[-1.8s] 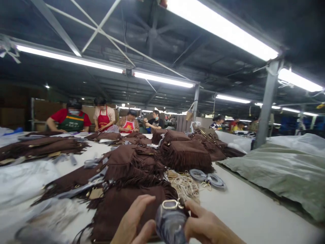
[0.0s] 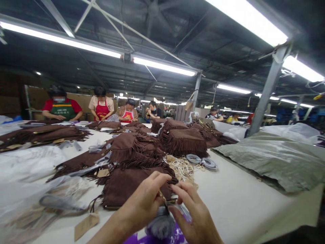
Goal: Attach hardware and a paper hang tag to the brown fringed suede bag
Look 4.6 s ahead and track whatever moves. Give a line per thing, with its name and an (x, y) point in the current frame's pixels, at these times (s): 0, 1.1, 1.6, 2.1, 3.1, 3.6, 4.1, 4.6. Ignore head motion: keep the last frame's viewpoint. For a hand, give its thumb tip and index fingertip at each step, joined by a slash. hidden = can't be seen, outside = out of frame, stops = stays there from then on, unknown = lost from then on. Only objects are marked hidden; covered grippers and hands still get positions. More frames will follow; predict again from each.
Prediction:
coiled strap wrapped in plastic with gold clasps: (162, 224) hidden (148, 222) (143, 221) (141, 224) (141, 223) (139, 221) (135, 213)
brown fringed suede bag: (136, 186) (145, 185) (139, 182) (139, 182) (140, 184) (141, 183) (141, 182) (139, 178)
left hand: (160, 201)/(174, 184) (129, 180)/(130, 184) (128, 175)/(126, 180) (118, 184)/(130, 175) (121, 193)/(126, 191) (121, 193)/(127, 191) (122, 191)/(125, 193) (132, 200)/(133, 205)
right hand: (174, 206)/(170, 186) (157, 211)/(159, 216) (133, 193)/(132, 196) (129, 194)/(130, 196) (131, 194)/(129, 199) (132, 195)/(127, 200) (129, 192)/(127, 198) (138, 181)/(131, 179)

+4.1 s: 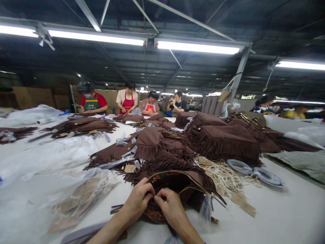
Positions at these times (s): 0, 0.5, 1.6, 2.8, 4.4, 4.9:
coiled strap wrapped in plastic with gold clasps: (173, 241) (170, 236) hidden (163, 237) stops
left hand: (150, 196)/(154, 199) (165, 216)/(168, 225) (164, 203)/(161, 208) (161, 202)/(159, 200) (152, 210)/(159, 198) (152, 198)/(156, 205)
right hand: (158, 198)/(156, 204) (171, 191)/(161, 186) (170, 193)/(166, 195) (162, 199)/(163, 208) unknown

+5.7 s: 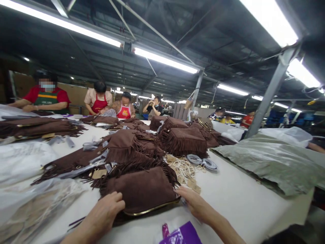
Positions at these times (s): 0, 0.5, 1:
brown fringed suede bag: (142, 191) (138, 205) (140, 207)
left hand: (115, 208)/(120, 217) (187, 233)/(179, 211) (159, 233)/(160, 215)
right hand: (189, 199)/(175, 196) (181, 212)/(182, 223) (175, 220)/(178, 231)

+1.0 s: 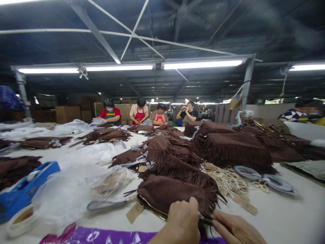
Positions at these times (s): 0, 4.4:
brown fringed suede bag: (175, 197) (172, 147)
left hand: (192, 221)/(194, 209) (143, 183)/(148, 182)
right hand: (211, 219)/(215, 232) (168, 200)/(166, 203)

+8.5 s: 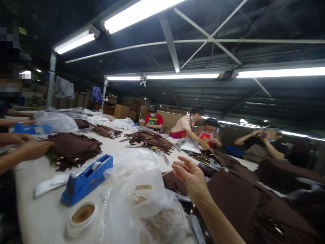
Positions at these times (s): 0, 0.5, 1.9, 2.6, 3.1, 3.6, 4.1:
right hand: (176, 165)/(179, 159) (278, 221)/(267, 203) outside outside outside outside outside

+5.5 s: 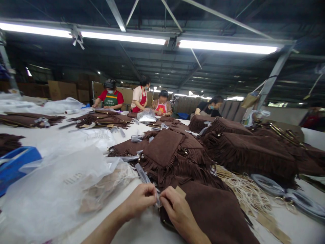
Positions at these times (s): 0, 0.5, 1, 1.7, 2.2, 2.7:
brown fringed suede bag: (209, 212) (212, 212) (210, 211) (210, 211) (210, 212) (201, 212)
brown paper hang tag with string: (180, 192) (174, 203) (166, 200) (158, 189) (154, 183) hidden
left hand: (156, 202)/(156, 203) (152, 188)/(150, 189) (165, 216)/(171, 203) (162, 212)/(160, 183) (147, 178)/(144, 169) unknown
right hand: (163, 197)/(161, 203) (174, 212)/(172, 205) (163, 211)/(160, 192) (164, 206)/(158, 212) (170, 211)/(168, 214) (161, 232)/(162, 211)

